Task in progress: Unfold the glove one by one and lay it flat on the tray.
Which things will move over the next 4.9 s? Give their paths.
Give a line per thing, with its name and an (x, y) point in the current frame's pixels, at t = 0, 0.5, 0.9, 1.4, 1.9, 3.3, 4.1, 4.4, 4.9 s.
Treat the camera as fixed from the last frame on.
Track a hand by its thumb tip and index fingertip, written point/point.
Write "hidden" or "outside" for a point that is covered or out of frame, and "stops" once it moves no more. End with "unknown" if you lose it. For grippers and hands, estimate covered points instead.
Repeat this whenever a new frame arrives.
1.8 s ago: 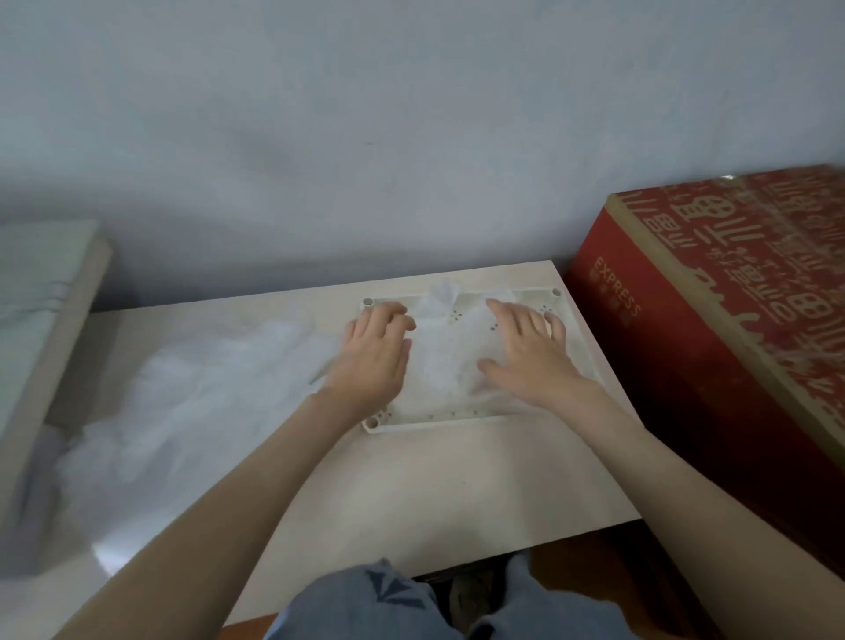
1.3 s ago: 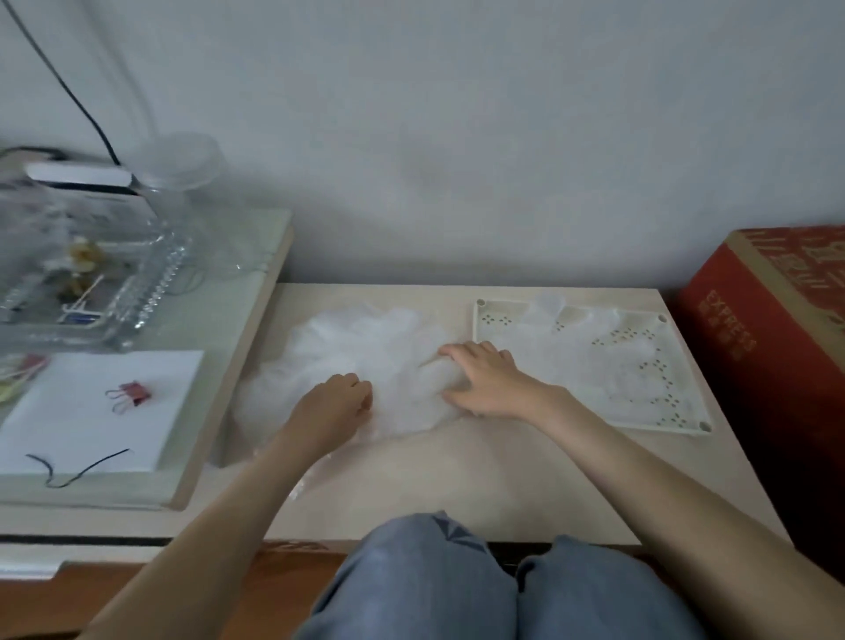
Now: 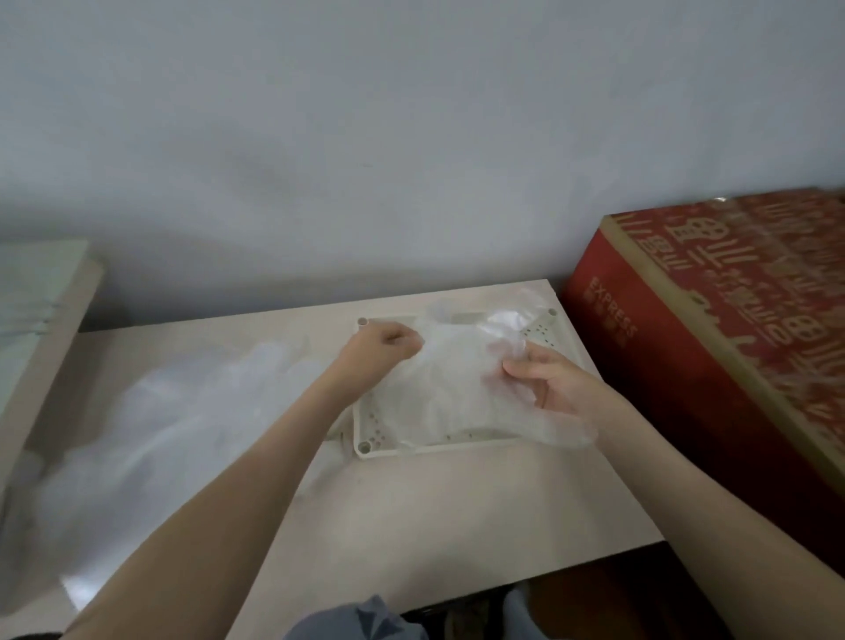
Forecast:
clear plastic glove: (465, 376) (471, 368) (467, 374) (465, 378) (437, 386) (441, 390) (436, 380) (432, 380) (442, 389)
left hand: (424, 342)/(420, 344) (403, 335)/(406, 342) (385, 347)/(404, 333) (405, 342)/(401, 336) (410, 366)/(398, 337) (429, 387)/(422, 366) (401, 363)/(398, 337) (421, 365)/(401, 319) (442, 380)/(438, 345)
right hand: (500, 367)/(488, 354) (507, 365)/(518, 333) (513, 360)/(522, 323) (507, 372)/(512, 328) (424, 362)/(428, 345) (443, 354)/(451, 291) (468, 377)/(447, 331) (448, 357)/(439, 313) (441, 360)/(437, 318)

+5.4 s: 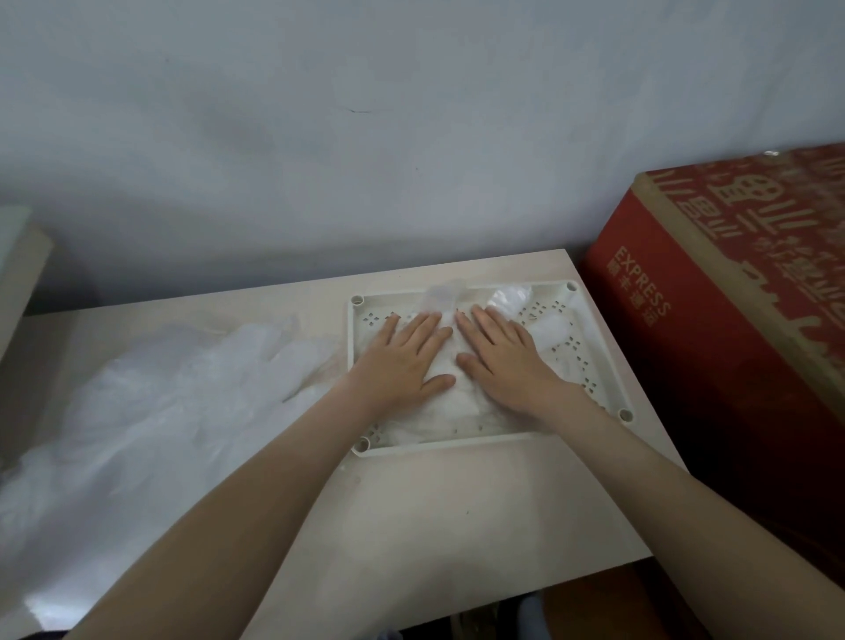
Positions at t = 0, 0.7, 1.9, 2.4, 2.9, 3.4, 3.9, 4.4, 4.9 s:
clear plastic glove: (459, 383) (459, 383) (459, 383) (459, 383) (433, 371) (440, 361) (441, 363) (468, 370) (465, 362)
left hand: (455, 374)/(447, 321) (384, 339)/(383, 324) (234, 418)/(236, 422) (413, 368)/(405, 347) (427, 384)/(417, 332) (425, 316)/(428, 279) (431, 295)/(418, 263) (455, 358)/(440, 333) (447, 354)/(430, 331)
right hand: (457, 349)/(460, 310) (503, 315)/(488, 291) (258, 393)/(267, 401) (430, 364)/(454, 315) (454, 314)/(454, 321) (463, 320)/(467, 258) (449, 286)/(449, 288) (462, 297)/(462, 298) (467, 287)/(482, 285)

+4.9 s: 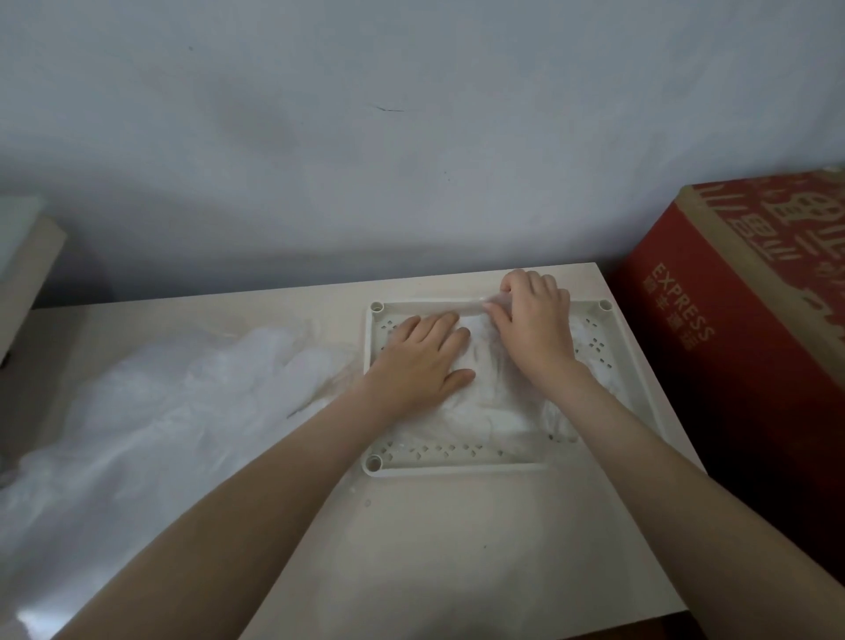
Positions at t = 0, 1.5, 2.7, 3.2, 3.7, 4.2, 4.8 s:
clear plastic glove: hidden hidden (201, 452) (231, 469) (208, 481) (396, 363) (470, 380)
left hand: (467, 370)/(450, 344) (475, 369)/(465, 325) (302, 417)/(283, 385) (206, 453)/(196, 454) (235, 407)/(259, 390) (330, 316)/(279, 280) (408, 326)/(407, 340)
right hand: (492, 299)/(507, 298) (486, 303)/(500, 274) (410, 381)/(394, 355) (276, 458)/(275, 405) (242, 326)/(193, 408) (464, 307)/(435, 309) (543, 327)/(538, 340)

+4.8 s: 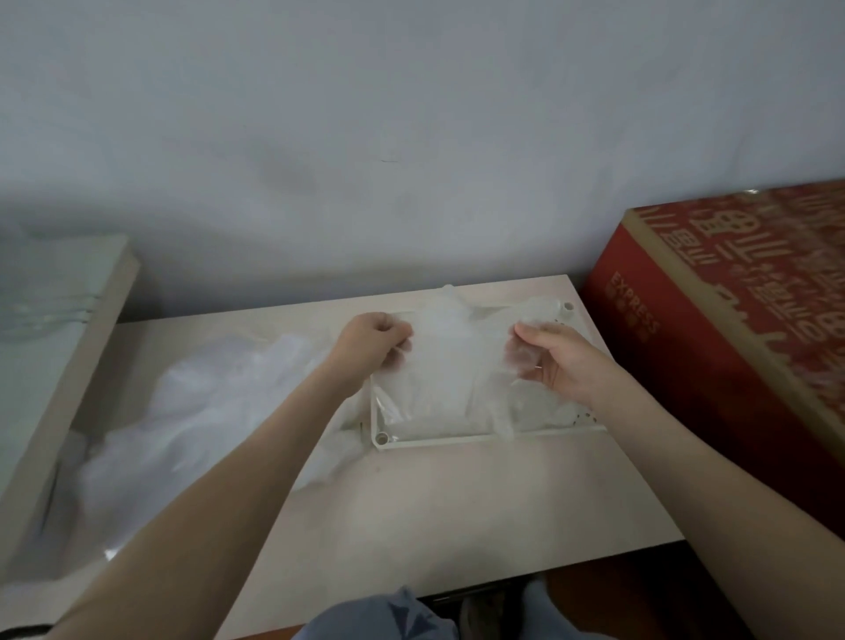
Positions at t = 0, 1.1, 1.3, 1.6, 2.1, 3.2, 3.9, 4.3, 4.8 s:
clear plastic glove: (456, 363) (457, 370) (457, 372) (458, 376) (473, 381) (471, 384) (490, 380) (484, 364) (484, 364)
left hand: (407, 325)/(406, 337) (391, 335)/(400, 350) (392, 335)/(396, 348) (412, 341)/(408, 309) (458, 444)/(467, 388) (449, 393)/(445, 355) (459, 403)/(451, 354) (466, 399)/(451, 349) (460, 399)/(449, 347)
right hand: (514, 322)/(510, 332) (491, 299)/(502, 313) (482, 312)/(494, 309) (479, 375)/(481, 378) (521, 407)/(523, 423) (506, 383)/(503, 384) (540, 396)/(540, 413) (465, 389)/(467, 349) (527, 387)/(531, 345)

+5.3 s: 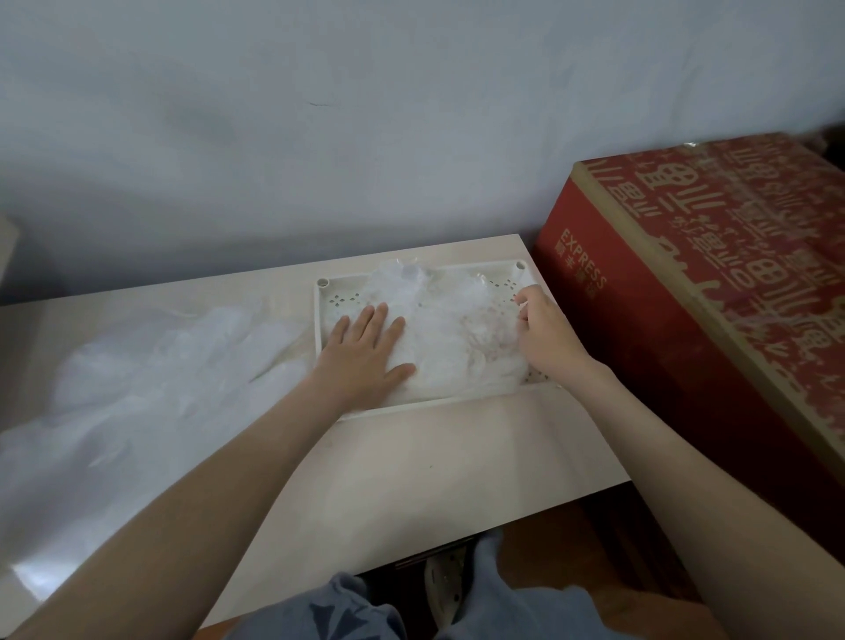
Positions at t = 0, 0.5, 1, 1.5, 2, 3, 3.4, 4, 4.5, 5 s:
clear plastic glove: (449, 333) (426, 337) (426, 337) (426, 337) (426, 337) hidden hidden hidden hidden hidden
clear plastic glove: hidden hidden hidden (211, 396) (209, 413) (424, 336) (418, 329) (422, 333) (402, 340) (400, 349)
left hand: (410, 360)/(398, 311) (425, 365)/(417, 317) (376, 330)/(371, 305) (196, 446)/(172, 403) (157, 392)/(151, 397) (386, 308)/(383, 323) (356, 298)/(356, 311) (356, 315)/(366, 319) (372, 310)/(382, 315) (372, 304)/(380, 311)
right hand: (529, 320)/(516, 298) (472, 341)/(462, 309) (454, 356)/(442, 308) (308, 387)/(281, 353) (236, 380)/(265, 389) (447, 319)/(439, 306) (466, 311)/(469, 291) (472, 321)/(497, 270) (432, 289)/(423, 285) (379, 315)/(383, 288)

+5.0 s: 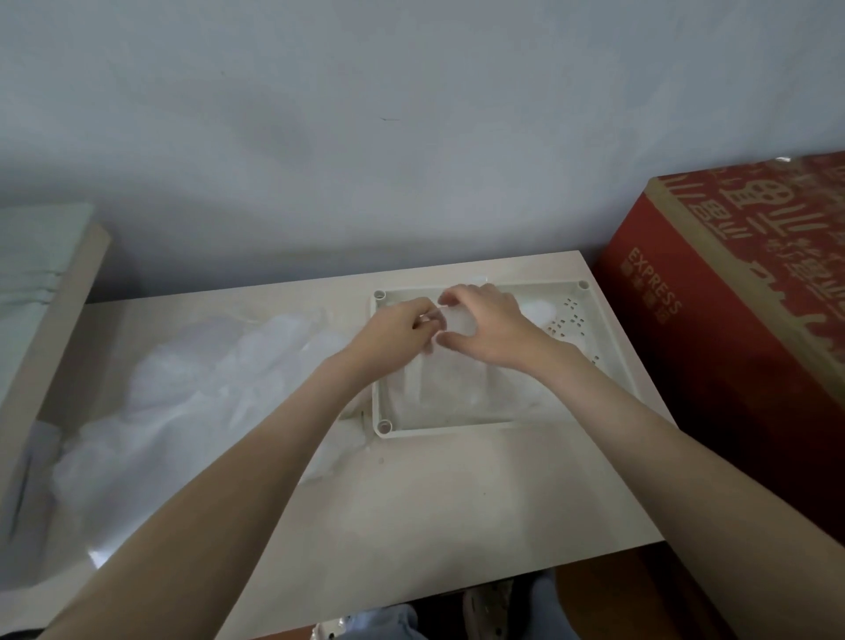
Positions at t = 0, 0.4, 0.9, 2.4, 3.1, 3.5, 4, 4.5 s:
clear plastic glove: (456, 367) (459, 356) (469, 354) (474, 350) (492, 355) (501, 355) stops
left hand: (430, 320)/(438, 327) (436, 315)/(436, 327) (442, 301)/(450, 315) (419, 330)/(415, 343) (464, 368)/(458, 321) (479, 376)/(467, 322) (484, 386)/(469, 324) (485, 386)/(468, 324)
right hand: (436, 330)/(441, 303) (484, 303)/(473, 311) (484, 318)/(473, 312) (494, 329)/(461, 310) (499, 309)/(480, 277) (517, 292)/(511, 254) (527, 313)/(519, 295) (527, 352)/(512, 329)

